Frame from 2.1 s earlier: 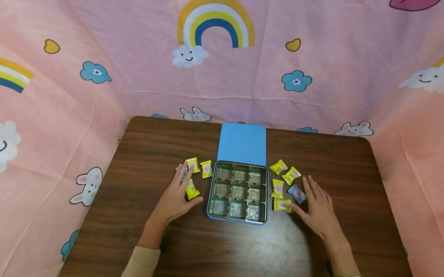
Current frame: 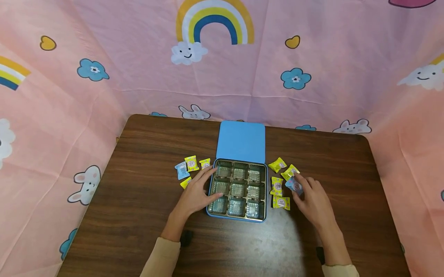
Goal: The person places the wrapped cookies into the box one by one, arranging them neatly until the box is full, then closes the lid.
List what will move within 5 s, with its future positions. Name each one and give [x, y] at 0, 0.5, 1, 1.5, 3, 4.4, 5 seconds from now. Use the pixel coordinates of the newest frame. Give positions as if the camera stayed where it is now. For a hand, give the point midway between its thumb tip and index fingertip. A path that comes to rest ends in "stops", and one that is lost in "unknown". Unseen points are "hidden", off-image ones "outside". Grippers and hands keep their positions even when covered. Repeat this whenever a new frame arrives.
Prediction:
blue wrapped cookie: [294, 185] [288, 181] [277, 175] [266, 171] [257, 175] stops
left hand: [213, 181] [213, 180] [211, 178] [211, 178] [209, 177] [186, 171] [181, 168]
right hand: [287, 184] [280, 179] [269, 172] [258, 169] [254, 172] [258, 178] [257, 183]

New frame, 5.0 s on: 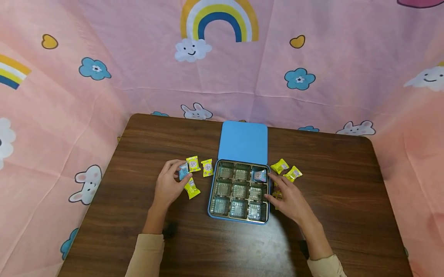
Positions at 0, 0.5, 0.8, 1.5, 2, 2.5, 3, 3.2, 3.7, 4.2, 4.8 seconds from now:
blue wrapped cookie: [184, 171] [183, 171] [184, 171] [184, 171] [183, 172] [182, 171] [184, 171] [188, 169] [195, 167] [207, 166] [218, 167]
left hand: [182, 169] [177, 170] [179, 172] [179, 172] [179, 172] [178, 171] [180, 171] [183, 170] [188, 171] [202, 170] [214, 170]

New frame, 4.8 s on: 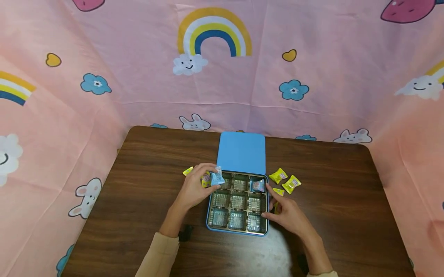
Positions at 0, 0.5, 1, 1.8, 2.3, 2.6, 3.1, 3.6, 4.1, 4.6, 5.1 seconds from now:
blue wrapped cookie: [216, 176] [222, 176] [229, 177] [236, 176] [239, 179] [240, 179] stops
left hand: [212, 180] [217, 181] [224, 182] [230, 182] [233, 183] [232, 182] [231, 183] [225, 181] [209, 177] [201, 174] [196, 175]

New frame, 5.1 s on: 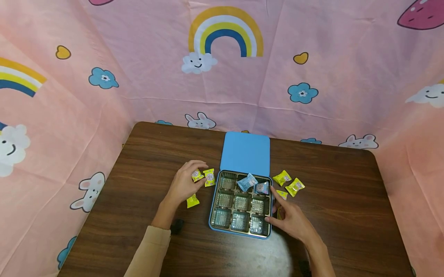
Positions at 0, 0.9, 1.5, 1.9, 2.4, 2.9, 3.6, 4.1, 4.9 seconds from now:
yellow wrapped cookie: [196, 175] [196, 174] [196, 173] [196, 170] [211, 170] [225, 170] [228, 181] stops
left hand: [200, 173] [194, 173] [193, 172] [195, 169] [207, 169] [222, 169] [224, 173] [217, 171] [207, 170]

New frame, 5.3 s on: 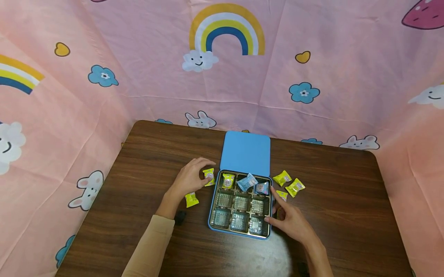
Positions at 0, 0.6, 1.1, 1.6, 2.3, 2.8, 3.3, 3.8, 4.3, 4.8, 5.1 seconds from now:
yellow wrapped cookie: [209, 177] [209, 176] [208, 175] [209, 173] [210, 171] [217, 177] [223, 183] [224, 187] [226, 198] stops
left hand: [207, 171] [206, 175] [206, 174] [206, 170] [207, 171] [214, 177] [219, 184] [220, 188] [218, 187] [207, 185] [202, 184]

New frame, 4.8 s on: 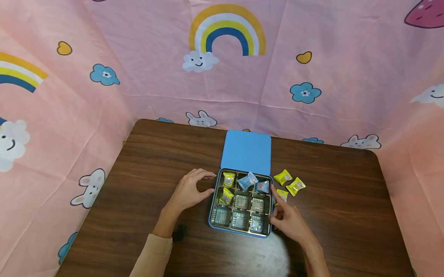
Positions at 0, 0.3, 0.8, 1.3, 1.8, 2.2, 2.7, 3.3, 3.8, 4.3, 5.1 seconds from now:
yellow wrapped cookie: [191, 196] [191, 196] [191, 196] [192, 194] [192, 196] [193, 196] [194, 196] [199, 198] [212, 205] [223, 209] [231, 211]
left hand: [208, 183] [203, 183] [197, 186] [191, 193] [190, 193] [190, 192] [191, 191] [196, 194] [208, 199] [216, 202] [222, 208]

